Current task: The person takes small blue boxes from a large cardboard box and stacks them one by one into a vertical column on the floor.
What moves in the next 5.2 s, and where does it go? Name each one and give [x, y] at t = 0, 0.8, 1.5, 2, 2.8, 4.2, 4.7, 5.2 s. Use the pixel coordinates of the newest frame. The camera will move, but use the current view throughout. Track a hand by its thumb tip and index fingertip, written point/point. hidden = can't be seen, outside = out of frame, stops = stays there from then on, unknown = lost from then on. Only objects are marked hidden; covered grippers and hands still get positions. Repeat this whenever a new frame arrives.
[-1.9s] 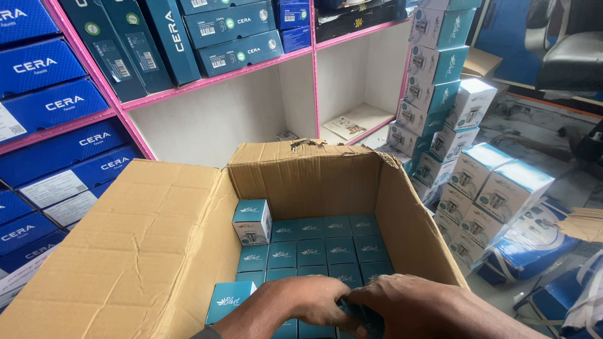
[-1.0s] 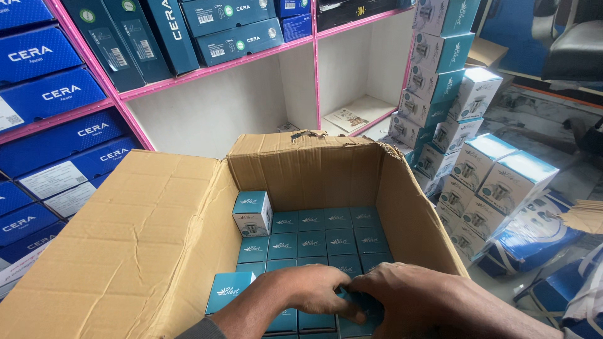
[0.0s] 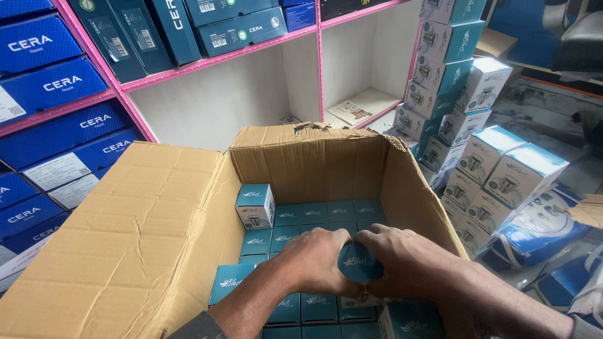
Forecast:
small teal and white box: [359, 268] [348, 244] [414, 152] [511, 137] [501, 192] [464, 213] [465, 232] [465, 232]
left hand: [369, 297]/[352, 254] [359, 271]/[342, 228] [385, 179]/[381, 123] [448, 163]/[472, 112] [448, 194]/[466, 170] [429, 203]/[438, 198] [433, 200]/[441, 198] [442, 200]/[450, 198]
right hand: [360, 294]/[354, 251] [346, 270]/[345, 223] [401, 182]/[391, 119] [472, 172]/[480, 114] [456, 217]/[475, 179] [437, 219]/[450, 213] [443, 203]/[453, 203] [438, 213]/[456, 191]

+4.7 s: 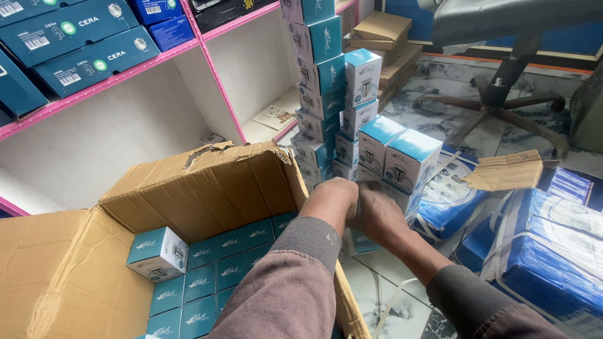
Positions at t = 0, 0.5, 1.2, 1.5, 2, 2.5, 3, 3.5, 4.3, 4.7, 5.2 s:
small teal and white box: outside outside outside outside outside outside outside outside outside [281, 328] [252, 275]
left hand: [339, 203]/[349, 198] [344, 203]/[354, 199] [349, 174]/[351, 162] [327, 163]/[322, 141] [247, 198]/[247, 170] [241, 259]/[236, 231] [270, 326]/[268, 314] outside [269, 308]/[275, 310] [265, 334]/[271, 292] [255, 313]/[247, 249]
right hand: [343, 208]/[353, 205] [340, 219]/[355, 191] [357, 183]/[353, 145] [329, 169]/[316, 127] [257, 212]/[239, 162] [236, 269]/[234, 227] outside/[266, 297] outside/[287, 316] outside/[287, 327] outside/[275, 300] [260, 301]/[253, 249]

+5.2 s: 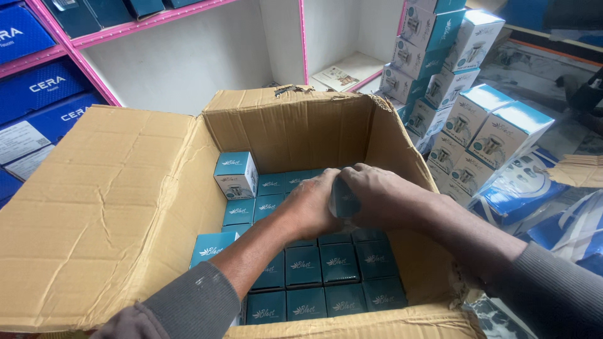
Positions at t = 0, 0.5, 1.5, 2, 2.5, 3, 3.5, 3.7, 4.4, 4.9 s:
small teal and white box: [345, 202] [324, 186] [330, 199] [323, 146] [384, 78] [458, 86] [432, 129] [424, 133] [409, 140] [408, 140]
left hand: [350, 231]/[344, 178] [331, 214]/[321, 169] [334, 222]/[321, 184] [319, 170]/[311, 125] [365, 112]/[368, 42] [426, 108]/[449, 58] [407, 137]/[418, 110] [400, 137]/[411, 118] [395, 143]/[401, 123] [395, 143]/[397, 139]
right hand: [348, 225]/[344, 181] [340, 203]/[330, 167] [344, 217]/[337, 183] [340, 169]/[327, 122] [387, 114]/[394, 40] [453, 122]/[469, 60] [427, 148]/[440, 114] [420, 150]/[430, 125] [407, 153]/[410, 139] [407, 155]/[408, 148]

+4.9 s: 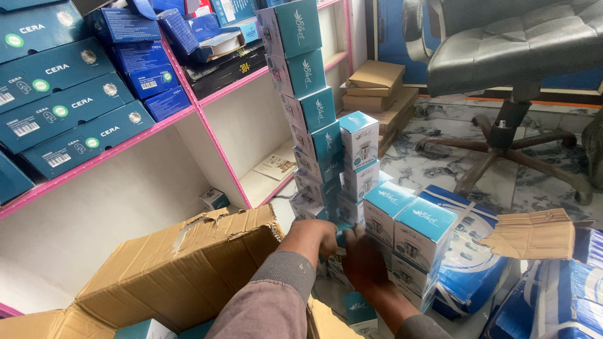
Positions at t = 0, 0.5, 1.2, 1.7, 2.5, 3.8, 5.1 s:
small teal and white box: [342, 239] [341, 254] stops
small teal and white box: [144, 331] [144, 331] [144, 331] [144, 331] [144, 331] outside outside
left hand: [325, 252]/[331, 240] [336, 240]/[336, 228] [322, 226]/[322, 202] [205, 286]/[201, 251] outside/[110, 321] outside/[138, 326] outside
right hand: [349, 250]/[348, 243] [338, 247]/[338, 223] [312, 243]/[314, 198] [203, 300]/[203, 247] outside/[136, 314] outside/[165, 324] outside

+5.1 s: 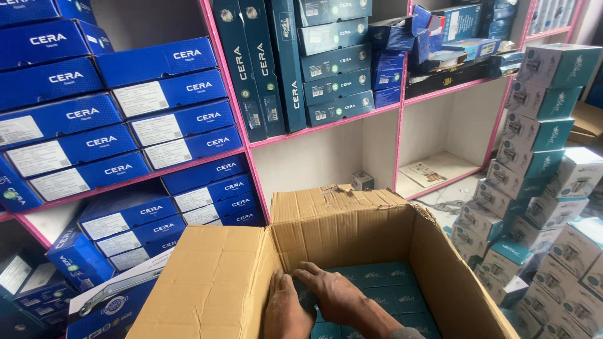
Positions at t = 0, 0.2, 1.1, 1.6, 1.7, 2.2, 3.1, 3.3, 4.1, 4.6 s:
small teal and white box: [305, 294] [306, 289] [392, 219] [478, 204] [491, 210] [528, 249] [511, 288] [511, 298] [511, 309] [504, 301]
left hand: [309, 303]/[286, 269] [309, 302]/[293, 275] [386, 235]/[383, 200] [469, 224]/[469, 186] [482, 229]/[482, 193] [511, 262]/[514, 233] [498, 300]/[496, 279] [500, 303]/[500, 291] [496, 313]/[494, 302] [485, 299]/[489, 295]
right hand: [323, 300]/[293, 273] [322, 294]/[299, 268] [394, 233]/[390, 198] [476, 225]/[477, 179] [490, 231]/[491, 186] [523, 271]/[529, 230] [509, 309]/[511, 287] [518, 312]/[510, 292] [519, 317]/[508, 299] [500, 304]/[516, 298]

